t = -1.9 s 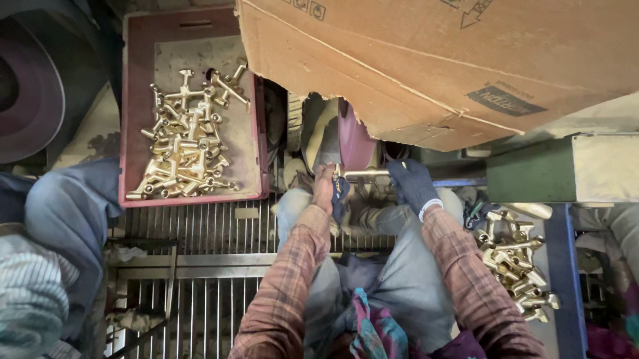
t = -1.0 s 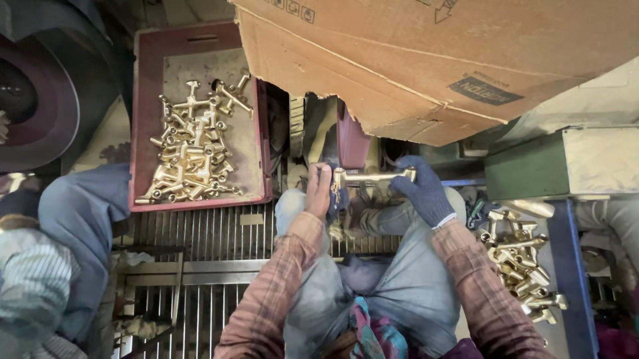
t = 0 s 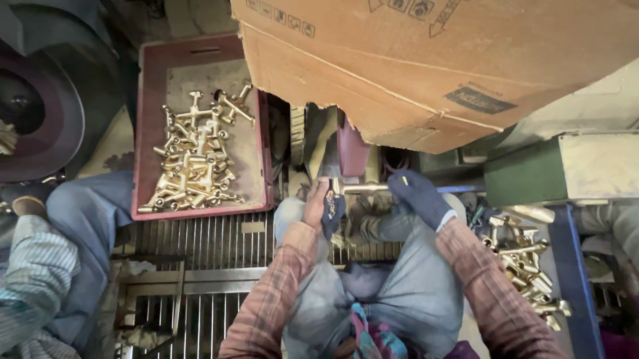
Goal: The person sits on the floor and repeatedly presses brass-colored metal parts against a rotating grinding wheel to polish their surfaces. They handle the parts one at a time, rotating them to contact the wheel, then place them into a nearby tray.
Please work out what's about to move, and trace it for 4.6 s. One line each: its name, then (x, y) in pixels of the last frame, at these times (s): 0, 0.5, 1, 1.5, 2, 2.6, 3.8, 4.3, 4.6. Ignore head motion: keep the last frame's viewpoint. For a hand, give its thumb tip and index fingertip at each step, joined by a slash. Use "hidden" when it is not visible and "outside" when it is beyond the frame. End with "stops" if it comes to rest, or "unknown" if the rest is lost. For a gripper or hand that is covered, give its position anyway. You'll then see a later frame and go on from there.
brass faucet body: (365, 187) (363, 176) (365, 187) (335, 181) (333, 177) (336, 180) hidden hidden hidden
dark blue cloth pad: (333, 209) (333, 197) (323, 201) (291, 184) (296, 186) (292, 185) (220, 142) (284, 202) hidden
left hand: (324, 179)/(330, 178) (324, 165)/(329, 168) (330, 186)/(328, 180) (308, 179)/(302, 173) (304, 167)/(303, 174) (310, 184)/(303, 172) (246, 139)/(232, 131) (293, 211)/(274, 193) (344, 216)/(331, 196)
right hand: (392, 178)/(391, 183) (385, 175)/(386, 169) (396, 180)/(387, 177) (370, 180)/(364, 169) (366, 170)/(360, 177) (373, 184)/(366, 171) (455, 230)/(438, 228) (465, 290)/(469, 283) (453, 267)/(456, 269)

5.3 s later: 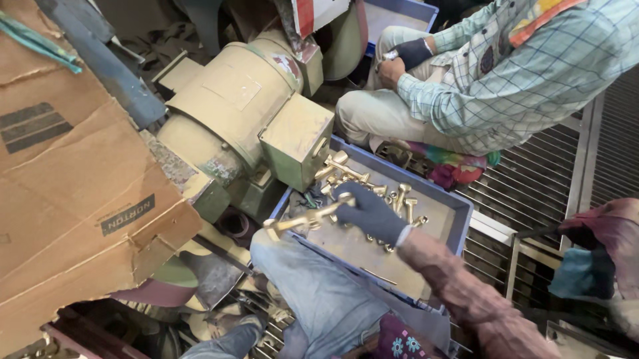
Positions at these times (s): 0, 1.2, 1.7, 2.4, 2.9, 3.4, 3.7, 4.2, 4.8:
brass faucet body: (310, 215) (263, 287) (283, 288) (266, 285) (216, 323) (213, 302) (214, 293) (214, 290) (216, 283)
dark blue cloth pad: hidden hidden hidden outside outside (204, 339) (214, 327) (220, 325) (227, 318)
left hand: (307, 315)/(290, 305) (279, 286)/(267, 274) unknown
right hand: (337, 211)/(333, 199) (267, 294)/(259, 288) (282, 290)/(279, 284) (279, 276)/(272, 263) (233, 302)/(223, 290) (224, 288)/(218, 276) (219, 282)/(217, 267) (211, 276)/(218, 274) (212, 271)/(218, 275)

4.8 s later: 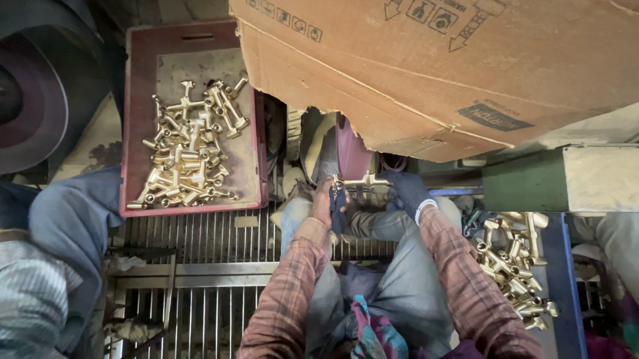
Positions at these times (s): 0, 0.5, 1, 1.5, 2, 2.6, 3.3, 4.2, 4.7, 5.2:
brass faucet body: (365, 181) (375, 201) (367, 185) (367, 175) (356, 207) (340, 192) (333, 187) (333, 184) (330, 183) (339, 196)
dark blue cloth pad: (337, 205) (332, 217) (334, 200) (335, 194) (306, 192) (293, 189) (292, 187) (298, 198) (294, 196) (292, 196)
left hand: (331, 180)/(338, 183) (328, 193)/(334, 192) (325, 173)/(331, 172) (331, 170)/(339, 176) (322, 194)/(318, 176) (308, 190)/(302, 178) (306, 176)/(304, 175) (298, 179)/(304, 179) (296, 175)/(296, 183) (307, 195)/(301, 183)
right hand: (386, 174)/(380, 179) (400, 203)/(401, 193) (389, 183)/(391, 176) (383, 185)/(385, 175) (401, 216)/(398, 198) (374, 196)/(376, 174) (366, 185)/(365, 173) (371, 176)/(363, 177) (374, 180)/(367, 181) (382, 200)/(375, 181)

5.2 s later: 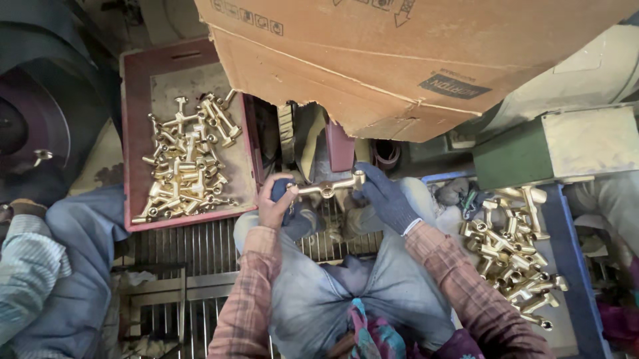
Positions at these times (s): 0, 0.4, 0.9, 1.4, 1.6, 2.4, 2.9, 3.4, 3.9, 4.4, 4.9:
brass faucet body: (326, 187) (322, 179) (323, 179) (353, 194) (356, 185) (356, 175) (355, 174) (360, 184) (358, 174) (358, 174) (338, 191)
dark blue cloth pad: (282, 191) (285, 189) (292, 201) (310, 211) (321, 202) (332, 198) (333, 199) (330, 210) (329, 195) (334, 199) (298, 203)
left hand: (296, 189)/(290, 178) (293, 175)/(293, 168) (294, 176)/(296, 178) (307, 187)/(312, 184) (314, 176)/(322, 178) (319, 170)/(325, 175) (323, 174)/(331, 177) (319, 183)/(326, 186) (319, 166)/(323, 167) (322, 171)/(334, 179) (308, 197)/(303, 185)
right hand: (367, 187)/(360, 169) (356, 173)/(350, 167) (354, 165)/(352, 180) (380, 189)/(377, 186) (382, 183)/(380, 174) (378, 166)/(378, 169) (375, 161)/(376, 172) (384, 178)/(385, 175) (379, 172)/(383, 161) (375, 162)/(379, 173) (375, 189)/(365, 179)

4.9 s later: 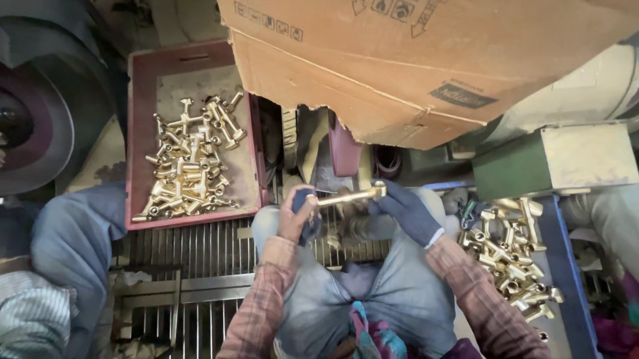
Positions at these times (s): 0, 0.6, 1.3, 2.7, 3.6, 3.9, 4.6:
brass faucet body: (345, 197) (333, 181) (332, 180) (336, 197) (330, 180) (328, 185) (330, 179)
dark blue cloth pad: (305, 207) (291, 184) (293, 186) (292, 202) (293, 197) (290, 204) (291, 187)
left hand: (315, 201)/(311, 190) (305, 180)/(300, 174) (303, 171)/(302, 173) (304, 198)/(300, 189) (297, 172)/(298, 178) (296, 174)/(296, 182) (300, 175)/(300, 166)
right hand: (383, 198)/(374, 187) (364, 183)/(360, 169) (363, 177)/(361, 168) (376, 197)/(368, 183) (367, 173)/(356, 176) (365, 176)/(356, 182) (365, 174)/(358, 170)

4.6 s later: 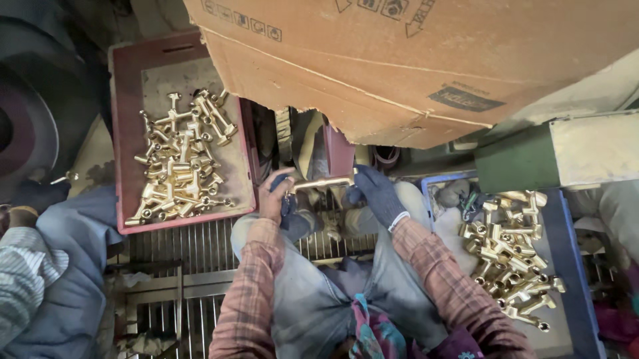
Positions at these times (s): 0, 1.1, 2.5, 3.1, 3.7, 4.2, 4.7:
brass faucet body: (323, 182) (360, 236) (354, 181) (361, 181) (356, 179) (354, 180) (343, 203)
dark blue cloth pad: (284, 192) (286, 263) (332, 207) (337, 207) (327, 196) (330, 204) (298, 212)
left hand: (292, 180)/(291, 170) (298, 260)/(278, 250) (320, 176)/(326, 181) (326, 181)/(338, 187) (313, 173)/(320, 174) (318, 176)/(332, 184) (314, 212)/(302, 193)
right hand: (358, 176)/(350, 172) (361, 278)/(352, 253) (376, 172)/(378, 178) (381, 170)/(381, 178) (377, 180)/(382, 168) (373, 170)/(376, 181) (381, 205)/(373, 192)

